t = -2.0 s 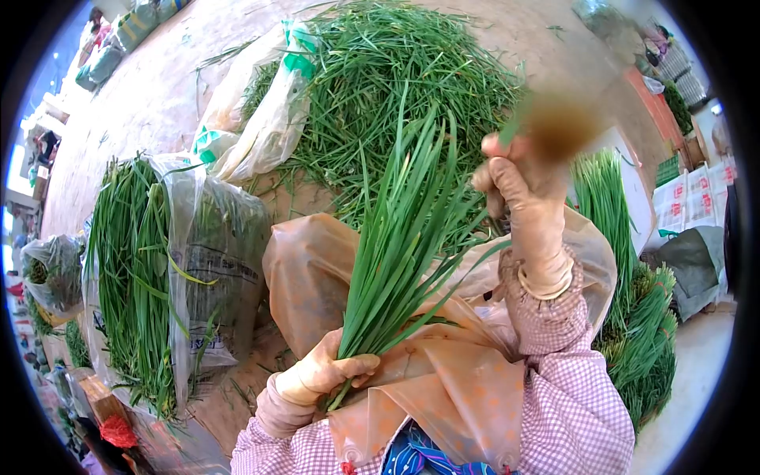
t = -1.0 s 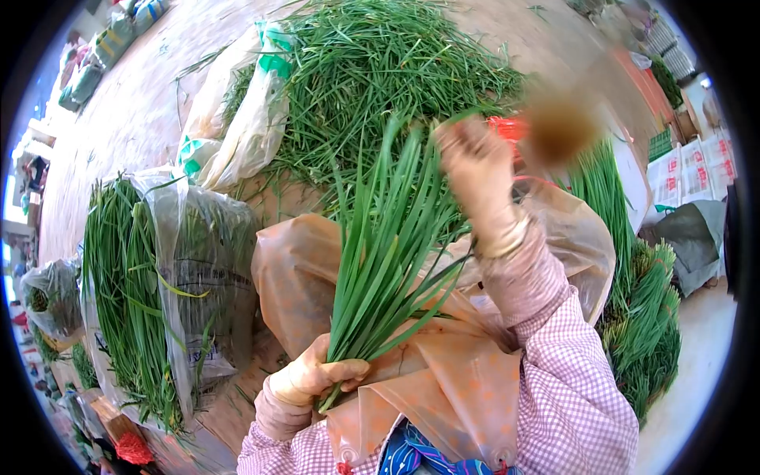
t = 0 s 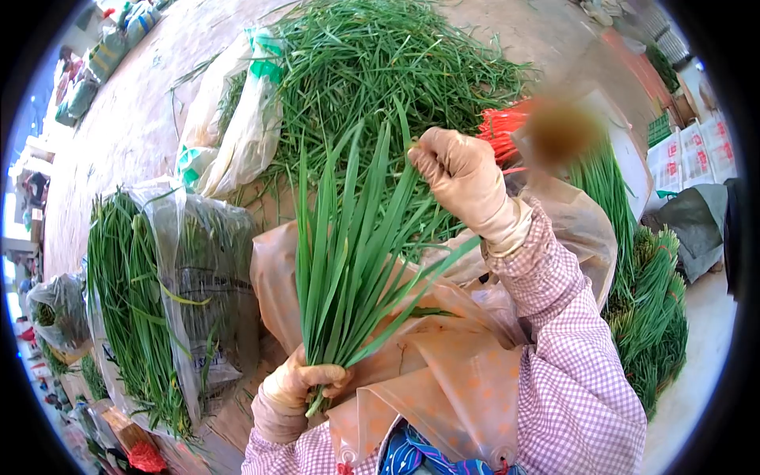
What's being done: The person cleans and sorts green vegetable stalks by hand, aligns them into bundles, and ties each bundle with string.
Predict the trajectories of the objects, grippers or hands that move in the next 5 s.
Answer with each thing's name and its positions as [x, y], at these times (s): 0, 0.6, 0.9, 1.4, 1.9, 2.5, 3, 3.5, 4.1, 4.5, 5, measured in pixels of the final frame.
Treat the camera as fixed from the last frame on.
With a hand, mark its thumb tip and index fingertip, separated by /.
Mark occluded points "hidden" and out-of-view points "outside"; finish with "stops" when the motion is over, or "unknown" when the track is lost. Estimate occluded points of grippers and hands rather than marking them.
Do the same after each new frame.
handful of green chives: [348, 261] [350, 268] [343, 280] [333, 276] [334, 266] [352, 266] [331, 262] [330, 278] [321, 274] [334, 247] [333, 242]
left hand: [342, 373]/[354, 351] [340, 363]/[358, 341] [341, 365]/[353, 341] [331, 362]/[352, 335] [330, 374]/[345, 345] [331, 375]/[342, 356] [331, 352]/[353, 324] [345, 356]/[360, 322] [333, 289]/[350, 279] [359, 263]/[361, 234] [347, 232]/[351, 211]
right hand: [409, 153]/[419, 155] [384, 204]/[378, 191] [342, 253]/[346, 243] [377, 260]/[367, 250] [374, 266]/[372, 256] [417, 117]/[407, 129] [484, 138]/[479, 116] [365, 297]/[365, 272] [432, 220]/[428, 200] [367, 318]/[364, 306] [444, 249]/[441, 239]

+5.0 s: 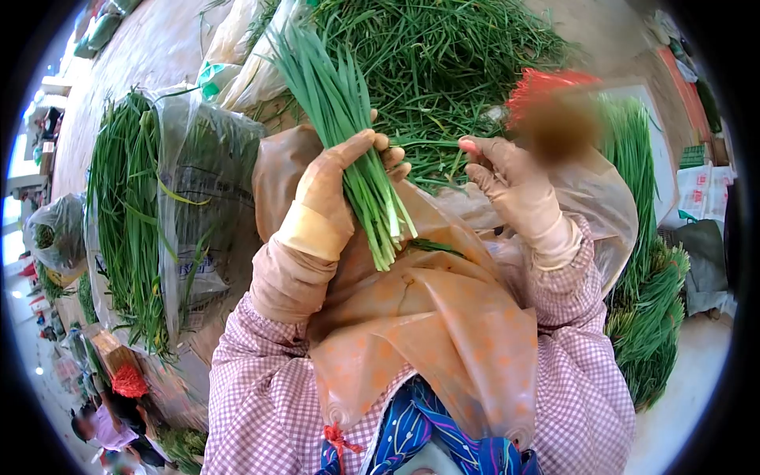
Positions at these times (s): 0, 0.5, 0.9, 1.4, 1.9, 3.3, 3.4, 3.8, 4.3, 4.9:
handful of green chives: [348, 142] [377, 126] [399, 124] [404, 117] [393, 125] [594, 194] [597, 236] [668, 239] [705, 248] [651, 158]
left hand: [365, 133]/[373, 116] [395, 121]/[402, 100] [417, 124]/[421, 101] [412, 108]/[408, 94] [409, 118]/[404, 108] [563, 289]/[541, 275] [569, 309]/[549, 286] [635, 146]/[639, 135] [645, 138]/[653, 145] [626, 102]/[634, 104]
right hand: [467, 173]/[465, 162] [459, 205]/[465, 183] [487, 219]/[489, 221] [457, 198]/[467, 188] [448, 194]/[463, 190] [541, 225]/[545, 176] [543, 249]/[544, 205] [654, 285]/[659, 268] [692, 258]/[690, 254] [648, 165]/[656, 165]

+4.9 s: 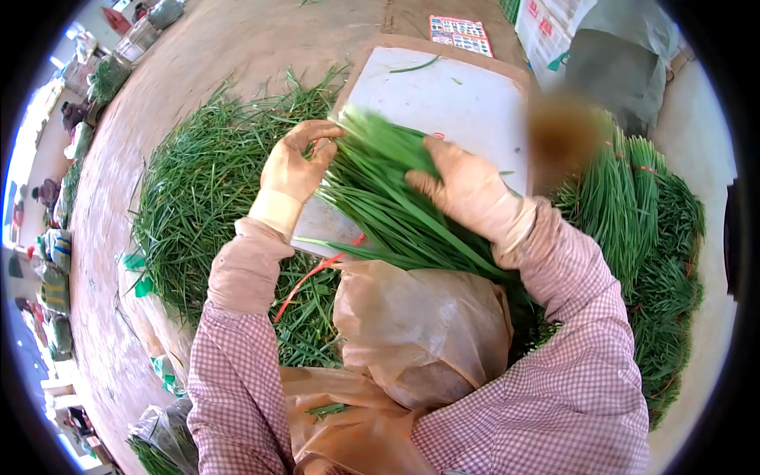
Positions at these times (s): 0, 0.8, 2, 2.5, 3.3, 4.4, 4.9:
red plastic tie: [315, 271] [315, 271] [361, 244] [332, 264] [383, 208] [354, 224] [387, 162]
left hand: [329, 149]/[339, 133] [295, 250]/[295, 241] [357, 155]/[355, 129] [314, 269]/[340, 255] [361, 240]/[358, 232] [372, 176]/[370, 180] [382, 168]/[372, 167]
right hand: [415, 175]/[436, 141] [398, 220]/[427, 142] [422, 138]/[437, 141] [410, 134]/[420, 135] [405, 151]/[404, 149] [387, 167]/[385, 163] [391, 161]/[383, 164]

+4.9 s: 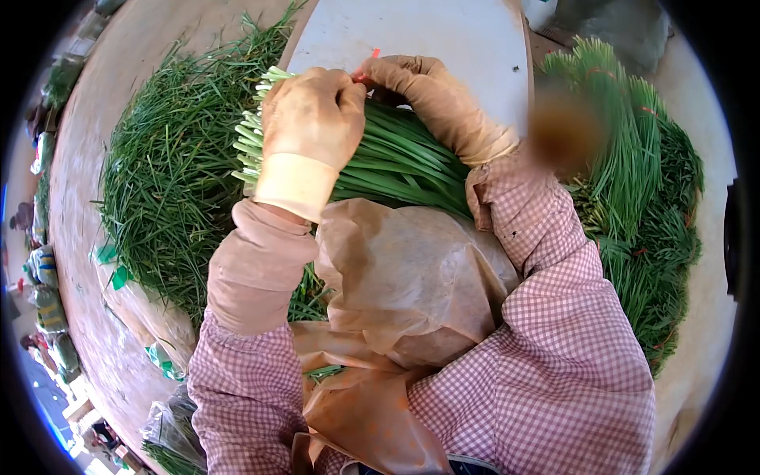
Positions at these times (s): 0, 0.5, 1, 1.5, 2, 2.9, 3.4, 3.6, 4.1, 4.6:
large bundle of green chives: [380, 154] [379, 142] [378, 62] [390, 69] outside [370, 101] [409, 78] [415, 82] [412, 76] [332, 64]
red plastic tie: [361, 76] [336, 126] [321, 124] [361, 126] [366, 93] [350, 149] [355, 171] [359, 173] [386, 182] [307, 258]
left hand: [355, 84]/[342, 85] [341, 129]/[337, 86] [365, 137]/[308, 70] [349, 128]/[301, 54] [363, 182]/outside [332, 182]/[296, 76] [345, 161]/[312, 79] [351, 171]/[315, 72] [354, 164]/[315, 70] [244, 212]/[174, 90]
right hand: [367, 74]/[356, 80] [333, 29]/[337, 30] [318, 102]/[324, 132] [366, 160]/[373, 163] [417, 100]/[377, 71] [394, 193]/[397, 187] [395, 180]/[396, 216] [385, 202]/[384, 225] [410, 206]/[407, 238] [442, 265]/[437, 237]

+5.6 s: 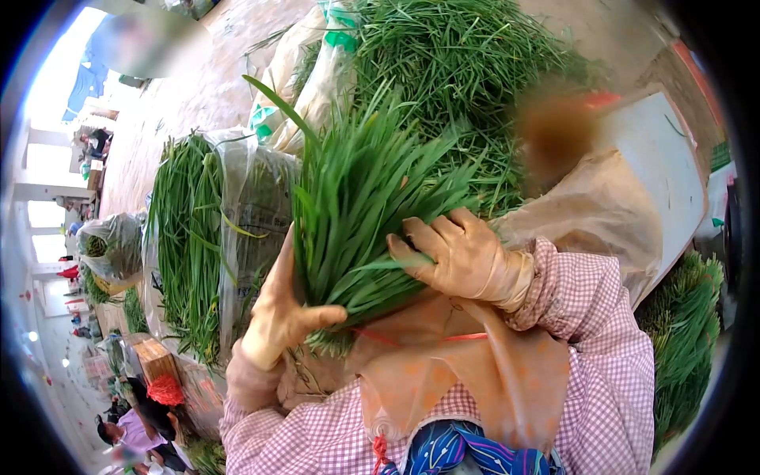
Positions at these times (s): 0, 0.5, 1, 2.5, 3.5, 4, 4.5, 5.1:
large bundle of green chives: [356, 226] [358, 216] [354, 220] [337, 230] [354, 227] [362, 222] stops
left hand: [341, 312]/[296, 228] [323, 248]/[317, 232] [320, 253]/[313, 238] [299, 250]/[301, 238] [319, 238]/[315, 229] [326, 243]/[318, 230] [326, 235]/[319, 223] [328, 242]/[322, 230]
right hand: [428, 256]/[402, 239] [560, 148]/[547, 141] [457, 172]/[465, 175] [459, 196]/[452, 193] [487, 154]/[483, 157] [440, 252]/[452, 241] [411, 267]/[404, 248] [391, 265]/[399, 259]

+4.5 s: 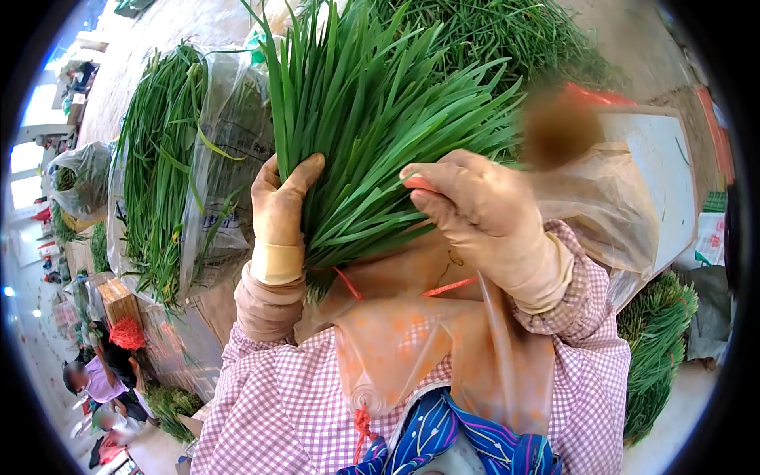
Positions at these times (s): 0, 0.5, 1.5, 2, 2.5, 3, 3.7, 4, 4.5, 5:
red plastic tie: [349, 285] [350, 287] [353, 288] [444, 287] [446, 284] [441, 284] [348, 284] [348, 286] [343, 283] [342, 282]
left hand: [316, 158]/[309, 146] [318, 166]/[312, 152] [312, 180]/[302, 167] [319, 182]/[310, 165] [326, 185]/[318, 166] [329, 187]/[323, 167] [310, 158]/[304, 146] [345, 171]/[324, 134] [333, 161]/[321, 142] [324, 157]/[317, 141]
right hand: [420, 203]/[418, 178] [398, 196]/[407, 192] [441, 111]/[439, 100] [537, 59]/[532, 61] [539, 27]/[528, 37] outside [412, 214]/[398, 188] [418, 209]/[398, 184] [403, 246]/[393, 178] [382, 194]/[377, 174]

